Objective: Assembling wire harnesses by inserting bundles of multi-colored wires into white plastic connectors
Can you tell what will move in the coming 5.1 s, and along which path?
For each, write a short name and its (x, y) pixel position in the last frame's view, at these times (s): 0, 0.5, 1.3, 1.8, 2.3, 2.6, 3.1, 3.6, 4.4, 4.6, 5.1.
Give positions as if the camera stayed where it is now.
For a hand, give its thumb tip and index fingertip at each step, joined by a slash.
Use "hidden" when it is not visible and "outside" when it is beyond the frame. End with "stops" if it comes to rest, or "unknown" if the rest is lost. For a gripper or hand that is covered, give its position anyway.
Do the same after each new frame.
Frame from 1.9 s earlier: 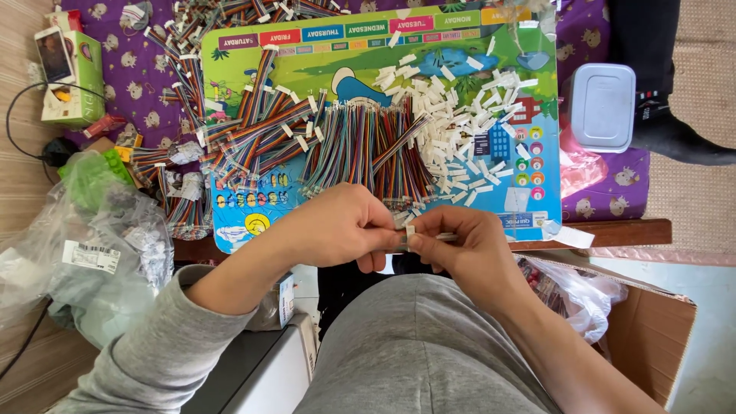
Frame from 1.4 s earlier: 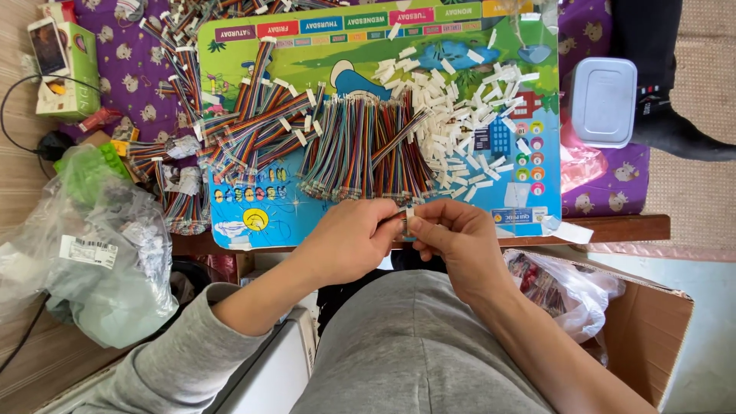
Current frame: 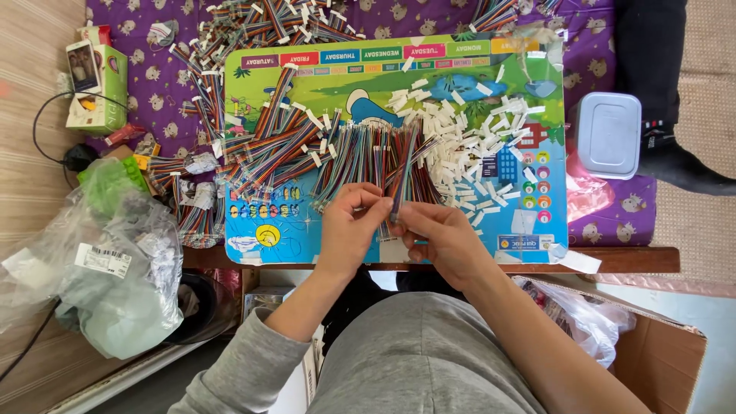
multi-colored wire bundle: (401, 182) (397, 179) (403, 269) (393, 272) (383, 276) (374, 283) (371, 286) (357, 276) stops
white plastic connector: hidden hidden hidden hidden (424, 231) (417, 253) (425, 260) (426, 265) (426, 271) stops
left hand: (391, 200)/(387, 207) (417, 218)/(418, 219) (435, 238)/(437, 239) (437, 231)/(439, 232) (423, 260)/(428, 264) (416, 267)/(421, 267) (420, 273)/(425, 274) (412, 278)/(412, 283) (410, 283)/(412, 288) (410, 285)/(409, 291) (409, 283)/(413, 286)
right hand: (402, 209)/(392, 212) (414, 248)/(411, 249) (430, 210)/(423, 221) (434, 202)/(426, 206) (438, 232)/(435, 198) (421, 260)/(406, 239) (429, 259)/(420, 245) (435, 270)/(424, 254) (436, 274)/(421, 259) stops

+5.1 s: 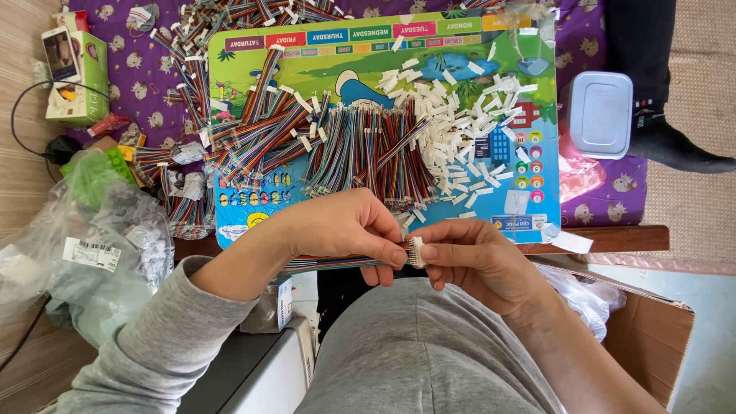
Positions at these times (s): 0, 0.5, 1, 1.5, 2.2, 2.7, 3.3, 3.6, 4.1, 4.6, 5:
multi-colored wire bundle: (346, 261) (347, 260) (347, 262) (404, 238) (401, 221) (393, 219) (280, 117) (285, 123) stops
white plastic connector: (416, 251) (418, 243) (416, 239) (417, 236) (422, 222) (409, 222) (277, 90) (284, 76) stops
multi-colored wire bundle: hidden hidden hidden hidden hidden hidden hidden hidden hidden (322, 114) (352, 111)
handful of white connectors: hidden hidden hidden hidden hidden (495, 107) (496, 102) (472, 98) (467, 109) (474, 100) (482, 115)
left hand: (403, 262)/(408, 265) (406, 256)/(409, 263) (409, 250)/(410, 260) (402, 243)/(399, 266) (409, 233)/(397, 251) (398, 228)/(391, 247) (315, 137)/(300, 108) (332, 154)/(322, 133) (376, 229)/(382, 189) (301, 101)/(308, 90) (342, 132)/(349, 122)
right hand: (426, 255)/(413, 241) (426, 250)/(420, 238) (416, 244)/(415, 235) (417, 241)/(416, 233) (421, 228)/(421, 218) (409, 225)/(409, 216) (441, 147)/(496, 92) (432, 133)/(454, 98) (448, 118)/(459, 119) (460, 105)/(459, 103) (481, 91)/(474, 86)

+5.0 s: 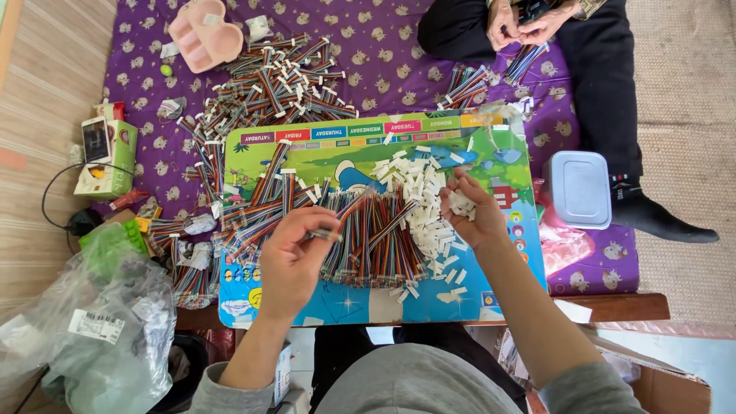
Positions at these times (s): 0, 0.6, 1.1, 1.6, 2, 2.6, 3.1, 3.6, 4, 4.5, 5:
multi-colored wire bundle: (343, 214) (390, 246) (395, 234) (390, 232) (378, 263) (371, 284) (382, 318) (378, 319) stops
handful of white connectors: (461, 204) (426, 302) (428, 321) (433, 315) (436, 322) (434, 309) (433, 295) (432, 299) (434, 290) (430, 297) (431, 296)
left hand: (334, 230)/(339, 223) (383, 257)/(405, 245) (412, 279)/(419, 266) (413, 275)/(418, 271) (361, 213)/(375, 207) (379, 240)/(390, 238) (414, 287)/(417, 291) (412, 287)/(413, 297) (403, 278)/(405, 290) (402, 294)/(406, 297) (407, 299)/(412, 300)
right hand: (461, 179)/(455, 174) (398, 278)/(394, 282) (402, 290)/(395, 298) (408, 298)/(403, 305) (397, 319)/(389, 333) (375, 335)/(371, 340) (397, 258)/(394, 265) (406, 258)/(402, 262) (405, 255)/(403, 260) (416, 281)/(395, 254) (410, 289)/(406, 267)

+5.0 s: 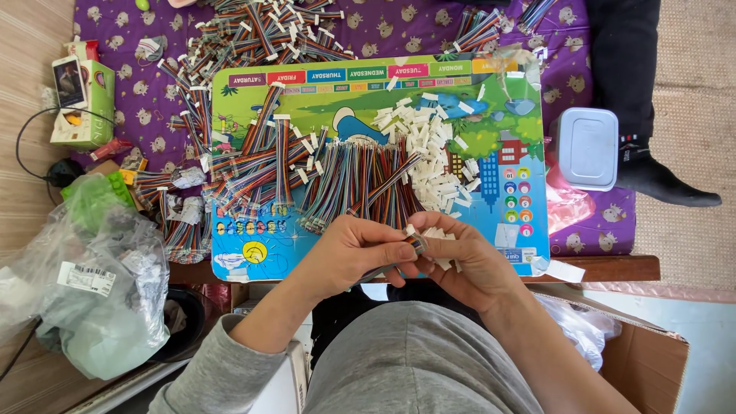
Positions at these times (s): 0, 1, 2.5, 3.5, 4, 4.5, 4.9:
multi-colored wire bundle: (377, 270) (352, 270) (351, 269) (402, 253) (402, 234) (360, 210) hidden
white plastic connector: (413, 233) (423, 251) (420, 255) (413, 254) (414, 234) (374, 206) hidden
handful of white connectors: (442, 248) (462, 263) (462, 264) (450, 256) (446, 253) (437, 258) (440, 260)
left hand: (413, 253)/(418, 255) (406, 264)/(406, 270) (402, 266)/(407, 272) (402, 261)/(396, 285) (404, 241)/(392, 254) (361, 220)/(364, 224) (376, 205)/(358, 205)
right hand: (415, 244)/(411, 222) (433, 257)/(422, 245) (426, 261)/(421, 254) (413, 255)/(408, 248) (410, 240)/(412, 235) (412, 236)/(410, 237) (428, 221)/(416, 226)

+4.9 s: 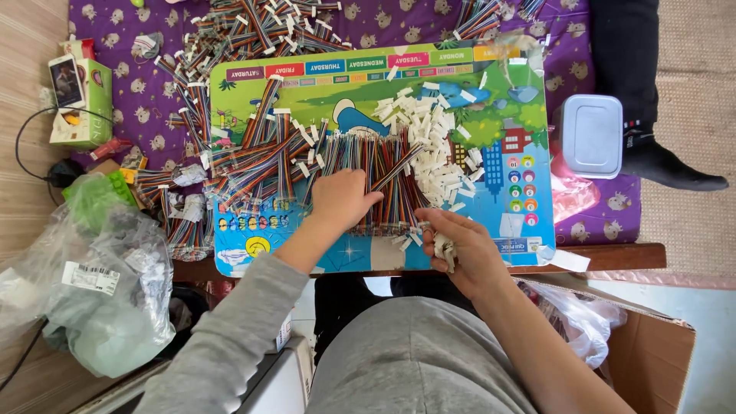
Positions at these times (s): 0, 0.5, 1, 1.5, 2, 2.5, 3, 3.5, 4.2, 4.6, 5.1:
handful of white connectors: (444, 250) (418, 260) (431, 260) (453, 249) (454, 257) (451, 254) (448, 256) (446, 264) (443, 262) (448, 259) (455, 261)
multi-colored wire bundle: hidden (395, 176) (381, 202) (382, 267) (382, 270) (380, 271) (376, 272) (368, 276) (374, 282) (383, 262) (348, 270)
white plastic connector: hidden hidden hidden hidden hidden hidden hidden hidden (408, 232) (416, 240) (417, 254)
left hand: (378, 197)/(360, 197) (401, 190)/(390, 193) (388, 174)/(398, 177) (427, 235)/(418, 247) (418, 240)/(420, 239) (414, 237)/(416, 242) (414, 238)/(416, 241) (412, 242)/(411, 245) (411, 262)/(418, 264) (407, 254)/(412, 258) (401, 264)/(403, 273)
right hand: (432, 210)/(419, 217) (393, 229)/(388, 229) (405, 258)/(400, 264) (414, 204)/(408, 209) (426, 206)/(413, 222) (426, 211)/(419, 230) (426, 209)/(416, 229) (424, 219)/(413, 228) (418, 232)/(408, 222) (419, 248)/(410, 231) (425, 260)/(419, 248)

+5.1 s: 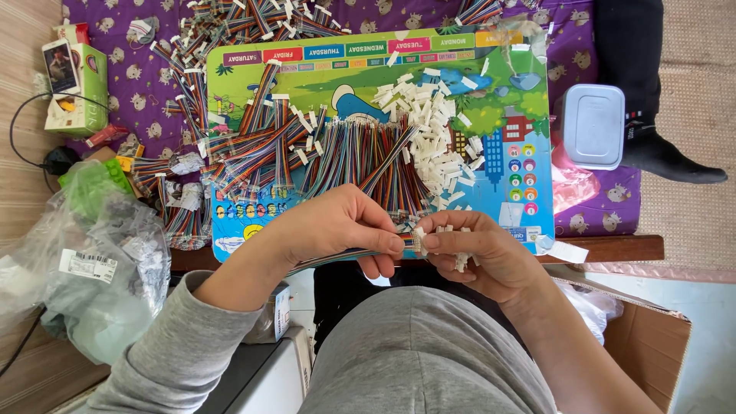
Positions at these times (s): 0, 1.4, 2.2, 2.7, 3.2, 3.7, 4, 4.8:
left hand: (402, 248)/(404, 257) (397, 256)/(402, 261) (400, 260)/(403, 265) (398, 261)/(401, 267) (397, 262)/(401, 265) (393, 260)/(400, 261) stops
right hand: (426, 245)/(420, 234) (417, 249)/(416, 239) stops

